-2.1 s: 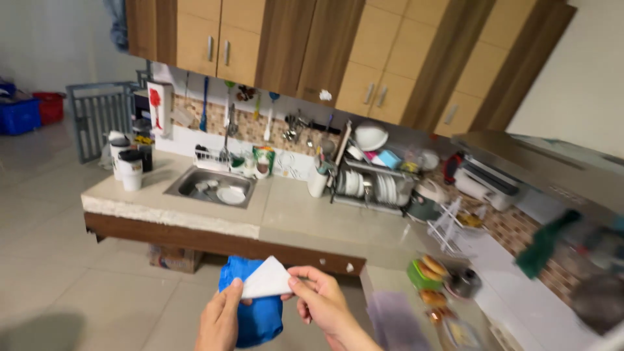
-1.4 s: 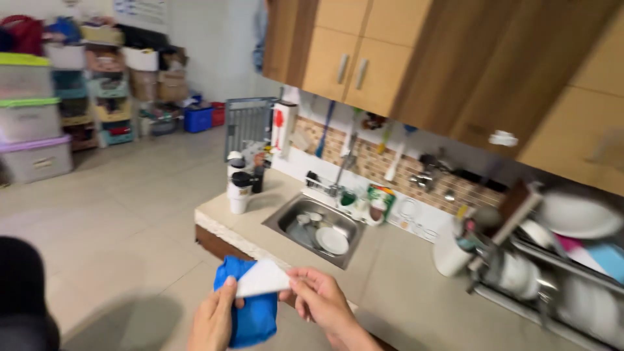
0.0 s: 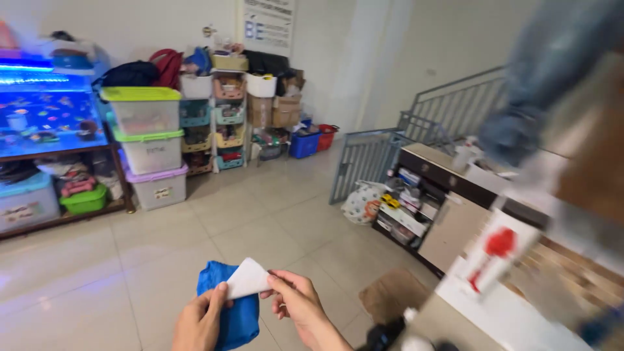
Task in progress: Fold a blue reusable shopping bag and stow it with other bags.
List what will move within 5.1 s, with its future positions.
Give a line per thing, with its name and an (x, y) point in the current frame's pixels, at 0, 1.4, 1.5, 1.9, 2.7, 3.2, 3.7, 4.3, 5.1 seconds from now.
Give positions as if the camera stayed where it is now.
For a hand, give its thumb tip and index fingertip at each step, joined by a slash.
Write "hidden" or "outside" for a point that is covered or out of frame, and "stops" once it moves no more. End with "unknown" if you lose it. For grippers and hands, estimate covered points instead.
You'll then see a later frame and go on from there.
folded blue shopping bag: (232, 310) (342, 201) (346, 205) (358, 238) (398, 290) (371, 235) (337, 183) (316, 149) (269, 107)
white plastic bag folded into a triangle: (248, 279) (348, 214) (353, 217) (387, 321) hidden hidden hidden hidden hidden
left hand: (222, 288)/(228, 305) (345, 198)/(340, 205) (350, 201)/(346, 208) (359, 239)/(359, 240) (395, 291)/(397, 294) (368, 238)/(373, 235) (334, 181)/(336, 170) (313, 150)/(317, 144) (265, 101)/(265, 100)
right hand: (273, 280)/(267, 278) (348, 226)/(342, 229) (352, 229)/(346, 232) (378, 326)/(373, 324) outside (393, 246)/(380, 248) (345, 178)/(350, 181) (318, 144)/(321, 141) (273, 104)/(274, 103)

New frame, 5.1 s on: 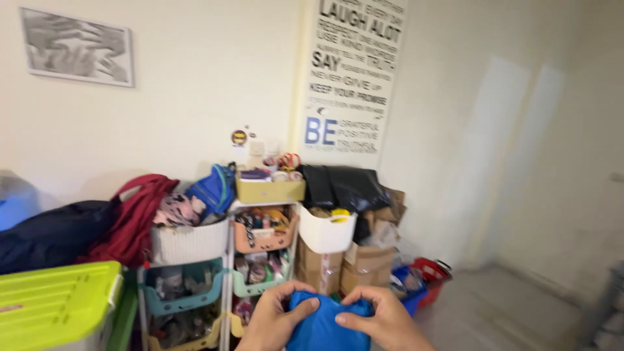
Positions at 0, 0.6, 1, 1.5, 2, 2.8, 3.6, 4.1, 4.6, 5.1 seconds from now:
folded blue shopping bag: (327, 327) (238, 280) (242, 253) (255, 229) (253, 220) (237, 212) (233, 141) (250, 134) (241, 144) (207, 183)
red backpack: (135, 219) (135, 219) (135, 219) (135, 219) (134, 220) (160, 204) (160, 196) (177, 173) stops
pink Minnie Mouse backpack: (177, 210) (177, 210) (177, 210) (177, 210) (177, 210) (216, 211) (228, 161) (236, 152) (228, 152) (200, 183)
beige crossbody bag: hidden hidden hidden hidden hidden hidden (209, 241) (224, 251) (196, 220) (169, 134)
left hand: (316, 302)/(316, 293) (236, 259)/(234, 250) (219, 243)/(218, 244) (196, 213)/(197, 206) (113, 211)/(117, 197) (190, 212)/(195, 195) (176, 233)/(183, 231) (220, 258)/(219, 255) (198, 205)/(200, 205) (166, 111)/(167, 112)
right hand: (341, 315)/(344, 306) (245, 278)/(243, 265) (247, 253)/(245, 246) (258, 229)/(257, 226) (255, 219)/(255, 214) (238, 210)/(240, 203) (235, 143)/(238, 138) (253, 131)/(255, 125) (244, 142)/(245, 136) (211, 182)/(212, 181)

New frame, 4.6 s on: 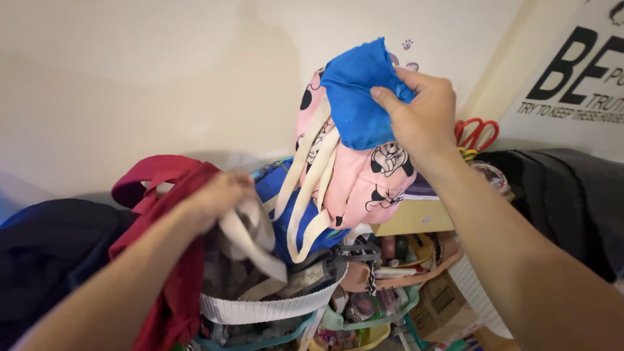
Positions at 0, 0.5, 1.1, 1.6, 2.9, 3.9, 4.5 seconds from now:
folded blue shopping bag: (363, 96) (269, 169) (382, 190) (408, 216) (334, 267) (311, 231) (324, 229)
pink Minnie Mouse backpack: (353, 161) (257, 243) (262, 266) stops
beige crossbody bag: (248, 226) (176, 56) (296, 235) (295, 212) (275, 215) (291, 186) (292, 190)
left hand: (251, 194)/(254, 192) outside (329, 237)/(319, 224) (336, 240)/(341, 225) (256, 178)/(269, 174) (292, 176)/(301, 152) (295, 165)/(305, 145)
right hand: (373, 91)/(376, 73) (280, 172)/(281, 162) (388, 183)/(401, 167) (413, 212)/(426, 191) (315, 223)/(311, 207) (314, 177)/(318, 171) (326, 173)/(321, 183)

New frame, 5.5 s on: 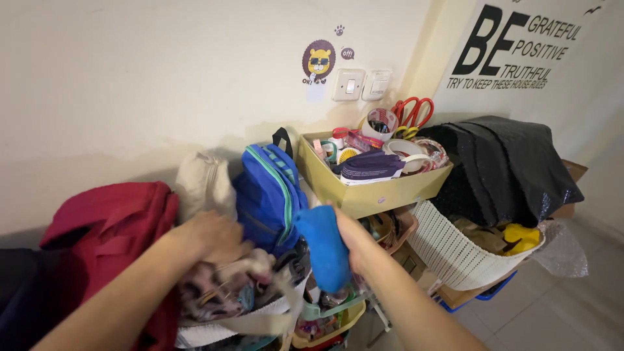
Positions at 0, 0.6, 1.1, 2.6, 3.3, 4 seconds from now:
folded blue shopping bag: (324, 246) (274, 234) (269, 233) (278, 232) stops
pink Minnie Mouse backpack: (222, 285) (218, 294) (228, 288) hidden (197, 257) (197, 257)
left hand: (250, 244)/(233, 246) (240, 277)/(231, 257) (252, 253)/(242, 239) (263, 136)/(264, 129) stops
right hand: (330, 201)/(313, 221) (283, 213)/(297, 193) (279, 238)/(285, 210) (308, 124)/(307, 118) (311, 123)/(309, 117) (326, 108)/(324, 100)

